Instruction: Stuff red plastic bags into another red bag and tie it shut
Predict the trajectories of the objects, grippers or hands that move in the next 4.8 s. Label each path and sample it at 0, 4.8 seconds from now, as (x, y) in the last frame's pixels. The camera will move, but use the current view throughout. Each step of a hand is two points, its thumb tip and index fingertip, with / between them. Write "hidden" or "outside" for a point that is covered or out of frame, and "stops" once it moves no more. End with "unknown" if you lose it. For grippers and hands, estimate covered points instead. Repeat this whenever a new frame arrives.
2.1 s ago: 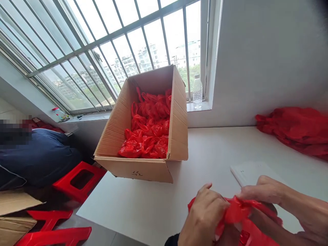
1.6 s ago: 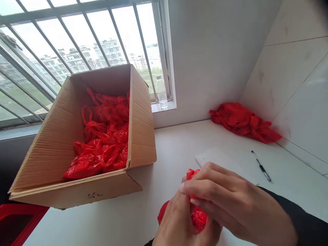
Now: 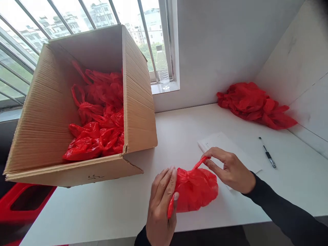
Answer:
red plastic bag: (194, 189) (88, 142)
right hand: (206, 161)/(204, 163) (234, 102)/(230, 101)

